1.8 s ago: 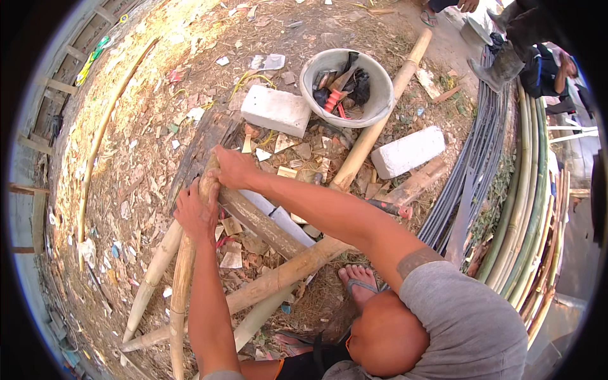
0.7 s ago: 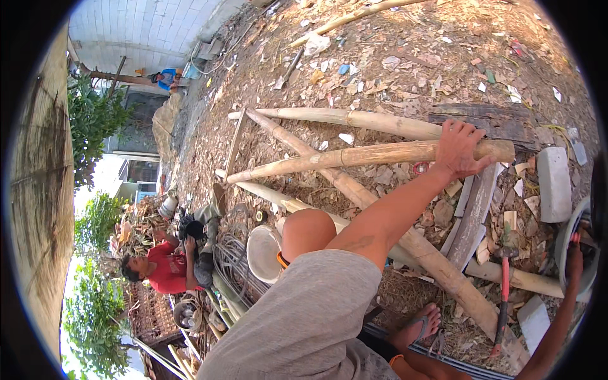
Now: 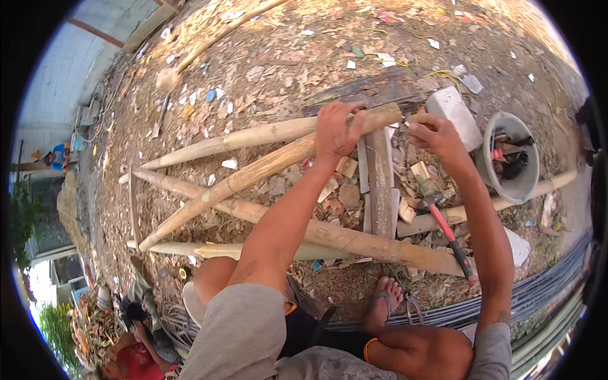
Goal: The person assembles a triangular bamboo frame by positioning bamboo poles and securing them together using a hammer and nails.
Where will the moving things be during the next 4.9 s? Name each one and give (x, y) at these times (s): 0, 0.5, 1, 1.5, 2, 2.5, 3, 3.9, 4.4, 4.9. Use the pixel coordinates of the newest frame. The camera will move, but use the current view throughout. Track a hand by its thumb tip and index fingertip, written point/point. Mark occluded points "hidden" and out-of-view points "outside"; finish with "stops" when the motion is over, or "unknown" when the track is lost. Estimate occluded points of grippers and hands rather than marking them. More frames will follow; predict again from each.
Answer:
hammer with red and black handle: (447, 231) (447, 224) (448, 218) (449, 211) (455, 208) (448, 190) (424, 162) (455, 166) (458, 132) (474, 122)
small metal nail: (408, 123) (368, 115) (370, 112) hidden hidden hidden (348, 107) (366, 110) (364, 111) hidden
left hand: (370, 114)/(365, 105) (369, 111)/(366, 106) (368, 105)/(366, 105) (351, 95)/(352, 97) (354, 95)/(351, 98) (364, 101)/(359, 100) (369, 103)/(362, 100) (384, 106)/(378, 103) (384, 107)/(378, 104) (366, 94)/(365, 85)
right hand: (420, 124)/(417, 122) (370, 122)/(367, 120) (373, 122)/(381, 106) (435, 209)/(447, 202) (446, 202)/(454, 203) (436, 193)/(434, 199) (413, 167)/(422, 172) (451, 186)/(452, 191) (444, 161)/(455, 168) (454, 154)/(462, 160)

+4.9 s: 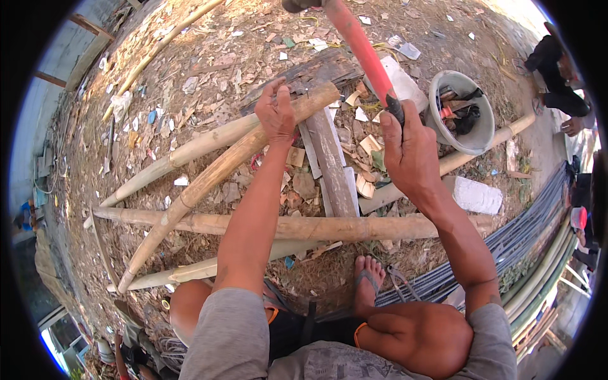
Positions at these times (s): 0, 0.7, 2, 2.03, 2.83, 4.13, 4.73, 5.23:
hammer with red and black handle: (375, 71) (341, 100) (345, 111) (344, 110) (394, 149) (373, 155) (361, 137) (358, 134)
small metal nail: hidden hidden hidden hidden hidden hidden (304, 105) (293, 108)
left hand: (287, 86)/(286, 78) (278, 88)/(285, 84) (271, 86)/(282, 87) (271, 86)/(282, 87) (271, 108)/(264, 95) (311, 98)/(308, 94) (314, 103)/(311, 101) (311, 103)/(307, 100)
right hand: (381, 115)/(393, 120) (364, 126)/(375, 130) (361, 141)/(373, 142) (361, 143)/(372, 143) (397, 174)/(394, 188) (382, 183)/(380, 185) (365, 160)/(377, 163) (366, 165)/(374, 166)

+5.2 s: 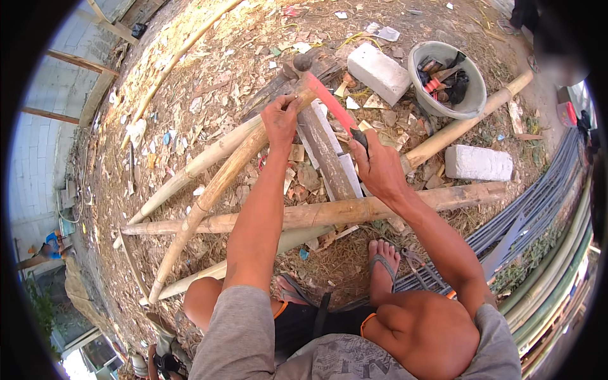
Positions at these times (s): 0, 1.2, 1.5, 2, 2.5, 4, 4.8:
hammer with red and black handle: (342, 116) (344, 114) (337, 108) (349, 115) (381, 126) (394, 156) (394, 156)
left hand: (301, 99)/(297, 97) (280, 150)/(251, 132) (276, 154)/(249, 135) (280, 148)/(254, 130) (277, 146)/(251, 128) (257, 149)/(237, 132) (255, 148)/(237, 132)
right hand: (353, 143)/(364, 144) (354, 135)/(362, 135) (343, 136)/(353, 133) (355, 136)/(366, 135) (392, 146)/(403, 145) (444, 105)/(445, 106) (447, 104)/(448, 105)

